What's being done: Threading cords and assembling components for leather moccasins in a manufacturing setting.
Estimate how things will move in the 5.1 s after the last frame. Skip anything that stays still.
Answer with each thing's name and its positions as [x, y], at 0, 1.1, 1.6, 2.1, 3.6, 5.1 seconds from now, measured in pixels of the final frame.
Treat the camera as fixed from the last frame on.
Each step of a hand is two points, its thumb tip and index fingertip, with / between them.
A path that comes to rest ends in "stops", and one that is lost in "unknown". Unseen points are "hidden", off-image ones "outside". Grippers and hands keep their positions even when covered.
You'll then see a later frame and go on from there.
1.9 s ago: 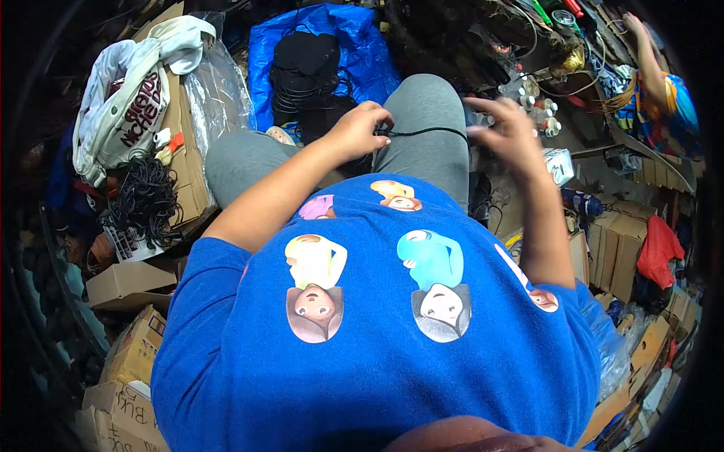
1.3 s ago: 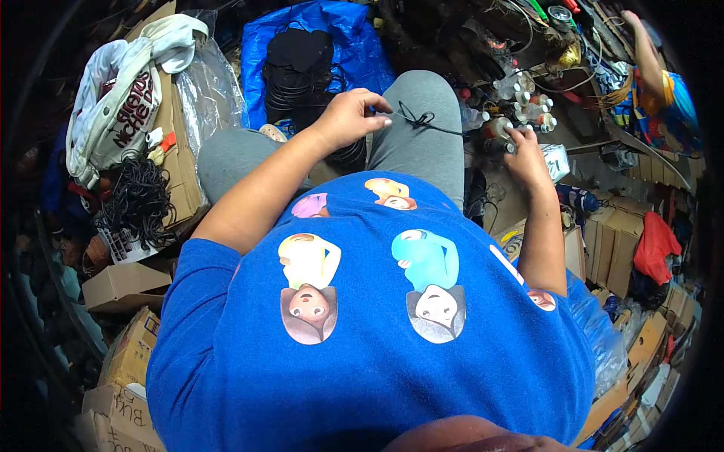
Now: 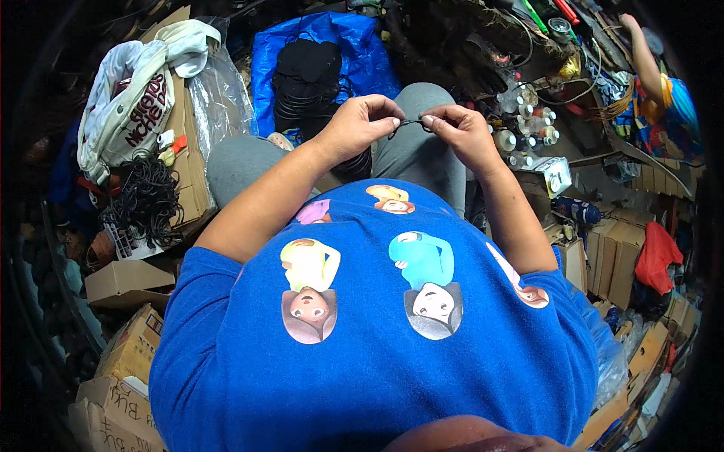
black cord with needle tips: [412, 121] [416, 120] [417, 120] [413, 121] [431, 139] [417, 135]
left hand: [398, 123]/[403, 119] [407, 123]/[404, 115] [407, 123]/[408, 117] [407, 124]/[409, 118] [390, 147]/[390, 140] [368, 109]/[370, 115]
right hand: [427, 122]/[422, 118] [424, 116]/[418, 111] [432, 118]/[422, 110] [420, 122]/[418, 121] [615, 88]/[622, 52] [481, 84]/[473, 71]

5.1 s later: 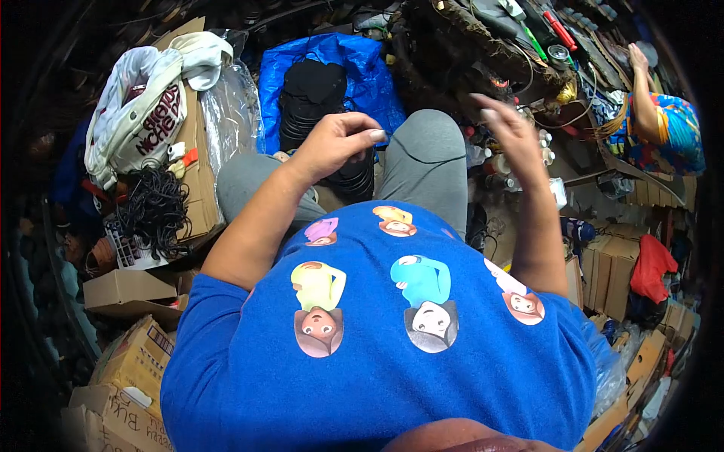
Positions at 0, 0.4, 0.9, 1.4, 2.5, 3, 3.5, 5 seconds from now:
black cord with needle tips: [425, 160] [422, 128] [436, 132] [446, 137] [431, 143] [391, 137] [392, 126] [369, 79]
left hand: [381, 135]/[382, 140] [362, 146]/[362, 139] [372, 141]/[375, 135] [409, 125]/[415, 112] [390, 116]/[390, 113] [350, 91]/[354, 93] [384, 114]/[386, 106] [366, 85]/[392, 63]
right hand: [485, 113]/[478, 99] [439, 122]/[438, 122] [455, 133]/[452, 128] [476, 161]/[476, 153] [468, 135]/[462, 121] [399, 143]/[401, 142] [400, 114]/[394, 107] [367, 70]/[363, 69]

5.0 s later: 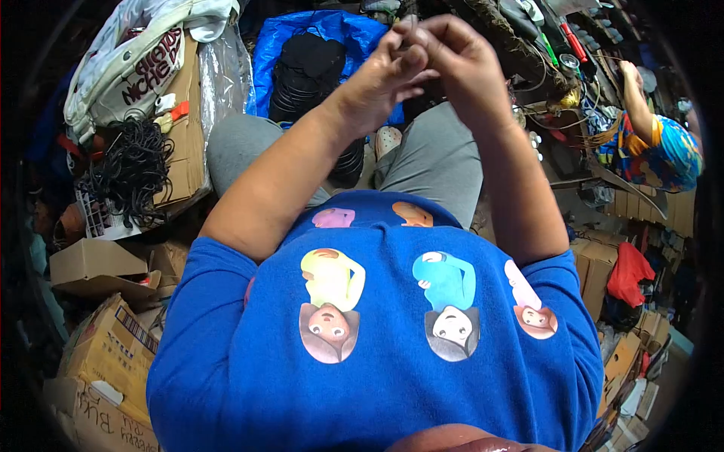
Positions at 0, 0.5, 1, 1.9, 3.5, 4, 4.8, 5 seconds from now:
black cord with needle tips: [412, 45] [447, 56] [487, 157] [390, 97] [402, 91] [400, 100] [389, 97] [388, 96]
black leather tongue piece: [305, 51] [305, 51] [305, 51] [305, 51] [305, 51] [308, 47] [298, 34] [330, 35]
left hand: [413, 48]/[430, 37] [319, 65]/[328, 69] [327, 15]/[323, 7] [340, 162]/[335, 158] [328, 114]/[324, 102] [299, 66]/[278, 66] [291, 58]/[289, 43] [322, 62]/[323, 52]

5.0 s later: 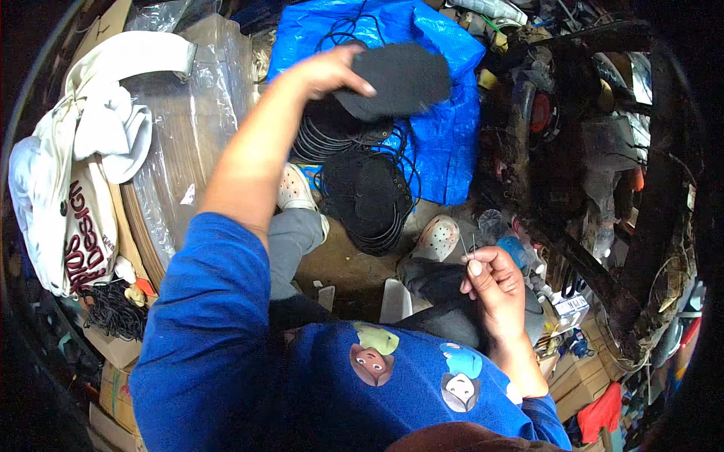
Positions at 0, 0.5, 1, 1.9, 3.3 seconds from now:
black cord with needle tips: [469, 249] [474, 247] [471, 248] [472, 253] [547, 252]
black leather tongue piece: [396, 81] [433, 152] stops
black leather tongue piece: [355, 65] [356, 64] [362, 62] [446, 132] [325, 154]
left hand: [372, 93]/[374, 61] [348, 82]/[328, 77] [367, 85]/[341, 75] [444, 164]/[443, 148] [371, 136]/[355, 98]
right hand: [472, 265]/[464, 261] [478, 264]/[471, 259] [475, 265]/[468, 261] [475, 269]/[467, 263] [539, 269]/[529, 260]

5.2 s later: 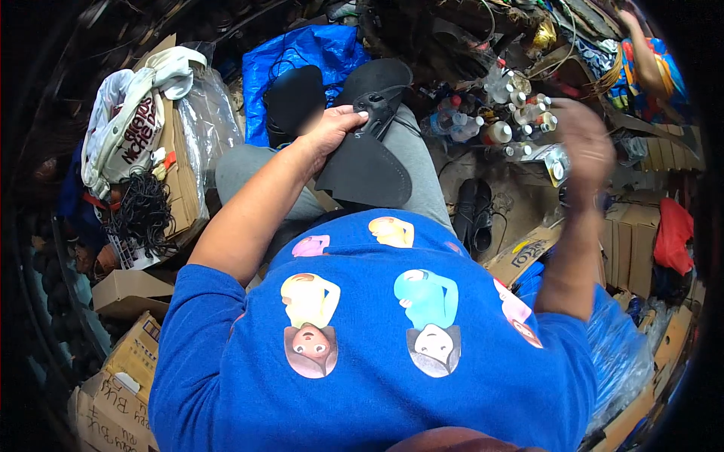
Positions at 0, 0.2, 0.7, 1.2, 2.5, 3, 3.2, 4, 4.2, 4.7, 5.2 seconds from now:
black cord with needle tips: [554, 130] [409, 118] [402, 119] [405, 119] [416, 118] [416, 120] [416, 121] [415, 126] [413, 130] [404, 144] hidden
black leather tongue piece: [377, 81] [381, 82] [378, 81] [380, 83] [382, 79] [395, 82] [397, 83] [415, 93] [413, 94] [306, 88] [386, 68]
black leather moccasin upper: [366, 167] [369, 171] [369, 168] [374, 169] [370, 153] [370, 157] [370, 158] [387, 173] [387, 173] [328, 220] [396, 158]
left hand: [368, 114]/[372, 120] [375, 117]/[377, 122] [374, 116]/[373, 123] [393, 122]/[393, 126] [370, 89]/[369, 59] [383, 95]/[389, 61] [388, 96]/[396, 64] [394, 124]/[395, 114] [391, 120]/[392, 108] [307, 165]/[315, 142] [343, 100]/[353, 70]
right hand: [575, 129]/[572, 119] [424, 127]/[421, 119] [411, 125]/[411, 120] [413, 122]/[414, 109] [428, 131]/[423, 117] [428, 131]/[422, 117] [427, 131]/[421, 118] [420, 134]/[424, 128] [408, 124]/[410, 118] [420, 133]/[398, 113] [377, 104]/[359, 90]

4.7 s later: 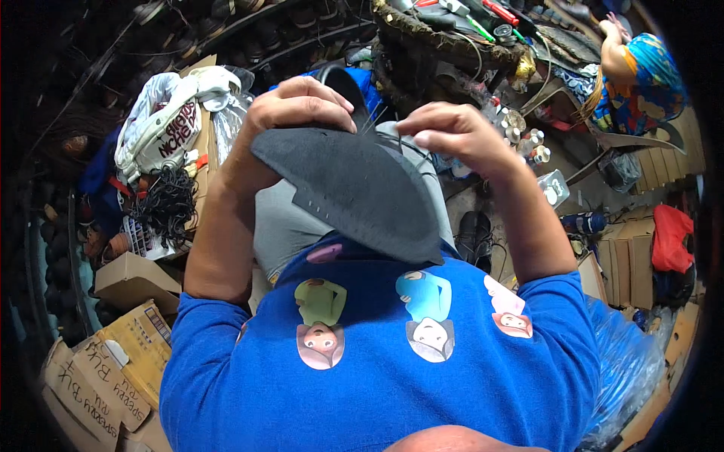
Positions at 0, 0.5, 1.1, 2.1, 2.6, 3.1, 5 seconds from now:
black cord with needle tips: [407, 147] hidden hidden [421, 73] [403, 156] [382, 168] [375, 162]
black leather tongue piece: [345, 90] [395, 93] [425, 108] [301, 56] [256, 45] [289, 48] [290, 51]
black leather moccasin upper: [351, 186] [401, 164] [425, 171] [211, 55] [229, 100] [251, 127] [247, 129]
left hand: [340, 143]/[347, 129] [362, 114]/[371, 92] [390, 122]/[398, 104] [164, 45]/[180, 26] [253, 72]/[266, 65] [298, 91]/[312, 87] [286, 91]/[303, 92]
right hand: [419, 137]/[403, 125] [387, 123]/[373, 113] [408, 96]/[405, 103] [620, 224]/[620, 220] [571, 232]/[575, 233] [370, 94]/[364, 87] [343, 64]/[346, 80]

